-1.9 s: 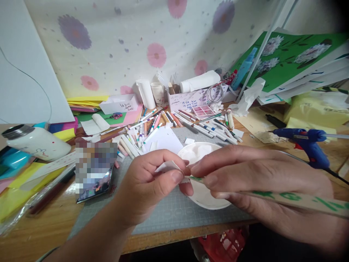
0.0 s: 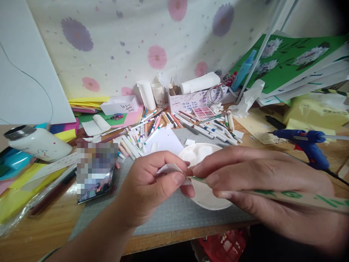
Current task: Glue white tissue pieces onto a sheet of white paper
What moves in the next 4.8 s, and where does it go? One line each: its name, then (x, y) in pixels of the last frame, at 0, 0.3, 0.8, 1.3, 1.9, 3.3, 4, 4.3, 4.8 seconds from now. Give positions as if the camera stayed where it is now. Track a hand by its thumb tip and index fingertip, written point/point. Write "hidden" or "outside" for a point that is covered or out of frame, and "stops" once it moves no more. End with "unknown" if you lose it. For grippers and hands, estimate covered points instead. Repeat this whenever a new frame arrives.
flat wooden stick with green print: (281, 195) (281, 197) (281, 198) (281, 199) (286, 192) (285, 195) (284, 198) (283, 199) (287, 202)
left hand: (184, 175)/(187, 180) (186, 175)/(190, 178) (185, 176)/(189, 181) (186, 176)/(190, 180) (184, 172)/(193, 176) (185, 173)/(190, 181) (184, 172)/(193, 177) (184, 175)/(191, 184) (188, 177)/(197, 180)
right hand: (213, 199)/(202, 195) (221, 202)/(209, 198) (217, 196)/(205, 196) (223, 203)/(207, 197) (220, 197)/(209, 196) (215, 190)/(207, 195) (219, 194)/(209, 195) (218, 196)/(208, 195) (221, 198)/(208, 198)

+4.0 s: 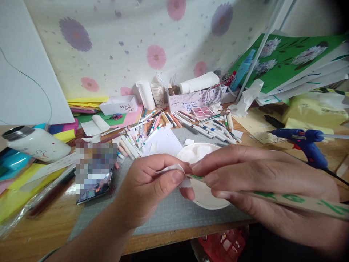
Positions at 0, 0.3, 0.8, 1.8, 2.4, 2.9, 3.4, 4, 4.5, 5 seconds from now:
flat wooden stick with green print: (281, 198) (280, 199) (284, 202) (281, 213) hidden (246, 226) (269, 219) (267, 225) (293, 196) (308, 184)
small white tissue square: (175, 168) (175, 168) (176, 171) (171, 185) hidden hidden hidden (178, 170) (186, 166) (181, 171)
left hand: (183, 173)/(192, 177) (183, 175)/(190, 184) (186, 178)/(195, 181) (200, 194)/(205, 199) (182, 186)/(177, 196) (191, 176)/(190, 183) (190, 177)/(190, 181) (178, 175)/(182, 185) (179, 175)/(189, 184) (174, 180)/(183, 196)
right hand: (217, 195)/(207, 195) (216, 196)/(206, 195) (219, 198)/(206, 198) (208, 210)/(196, 205) (211, 184)/(201, 182) (201, 193)/(187, 190) (200, 192)/(192, 189) (199, 194)/(187, 190) (215, 173)/(206, 172) (227, 161)/(220, 162)

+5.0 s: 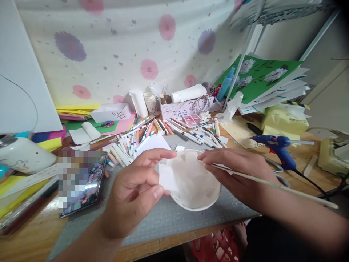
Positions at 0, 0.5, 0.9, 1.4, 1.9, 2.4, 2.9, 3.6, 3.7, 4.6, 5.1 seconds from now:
flat wooden stick with green print: (267, 183) (260, 189) (241, 191) (241, 194) (240, 194) (238, 194) (239, 194) (242, 194) (243, 194) (241, 196) (240, 197)
small white tissue square: (167, 177) (173, 182) (160, 176) (158, 173) (160, 175) (160, 175) (161, 175) (163, 175) (163, 175) (159, 176) (159, 177)
left hand: (161, 185)/(169, 200) (174, 186)/(172, 186) (169, 181)/(170, 174) (167, 176)/(166, 175) (171, 180)/(167, 174) (171, 182)/(167, 174) (172, 182)/(168, 173) (173, 184)/(168, 174) (173, 183)/(168, 174) (170, 184)/(167, 174) (170, 184)/(168, 174)
right hand: (209, 166)/(203, 167) (205, 189)/(202, 187) (193, 193)/(190, 192) (193, 195)/(188, 196) (193, 198)/(186, 199) (196, 198)/(187, 200) (198, 200)/(191, 201) (198, 196)/(187, 198) (197, 197)/(186, 198) (194, 198)/(190, 197) (196, 202)/(191, 201)

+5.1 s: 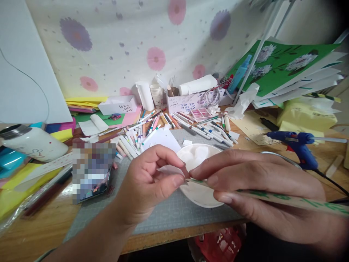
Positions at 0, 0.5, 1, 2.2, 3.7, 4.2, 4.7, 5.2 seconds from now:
right hand: (216, 200)/(210, 198) (220, 202)/(213, 200) (218, 202)/(211, 201) (219, 204)/(210, 202) (220, 205)/(212, 201) (220, 199)/(215, 200) (220, 200)/(213, 205) (222, 203)/(212, 202)

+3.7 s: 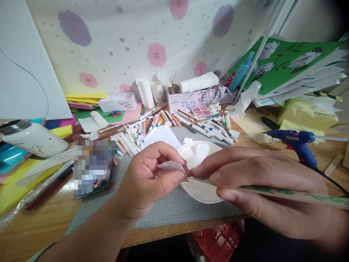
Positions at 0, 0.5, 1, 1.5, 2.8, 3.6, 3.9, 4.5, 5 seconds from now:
flat wooden stick with green print: (275, 193) (277, 192) (279, 193) (280, 194) (285, 190) (283, 192) (283, 194) (282, 195) (281, 194)
right hand: (220, 200)/(212, 196) (221, 194)/(215, 195) (220, 195)/(213, 200) (223, 198)/(212, 197) (217, 188)/(207, 189) (216, 190)/(209, 191) (218, 190)/(208, 190) (217, 192)/(210, 194) (218, 192)/(211, 193)

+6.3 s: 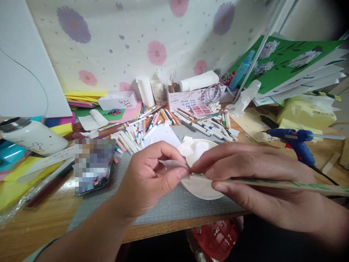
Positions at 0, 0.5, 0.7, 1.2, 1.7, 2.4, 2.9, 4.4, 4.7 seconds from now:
flat wooden stick with green print: (275, 185) (277, 181) (279, 181) (279, 181) (282, 176) (291, 181) (291, 179) (248, 143) (256, 141)
small white tissue square: (174, 164) (176, 163) (176, 163) (177, 164) (178, 166) (183, 166) (185, 167) hidden hidden
left hand: (186, 169)/(182, 167) (188, 167)/(185, 164) (187, 168)/(185, 163) (186, 168)/(184, 164) (190, 169)/(186, 160) (187, 168)/(190, 159) (184, 166)/(189, 151) (195, 172)/(195, 161) (153, 150)/(155, 148)
right hand: (213, 187)/(208, 193) (208, 184)/(208, 191) (209, 185)/(208, 190) (209, 184)/(203, 185) (209, 175)/(205, 177) (213, 178)/(208, 182) (213, 179)/(209, 183) (232, 164)/(232, 167) (237, 161)/(232, 164)

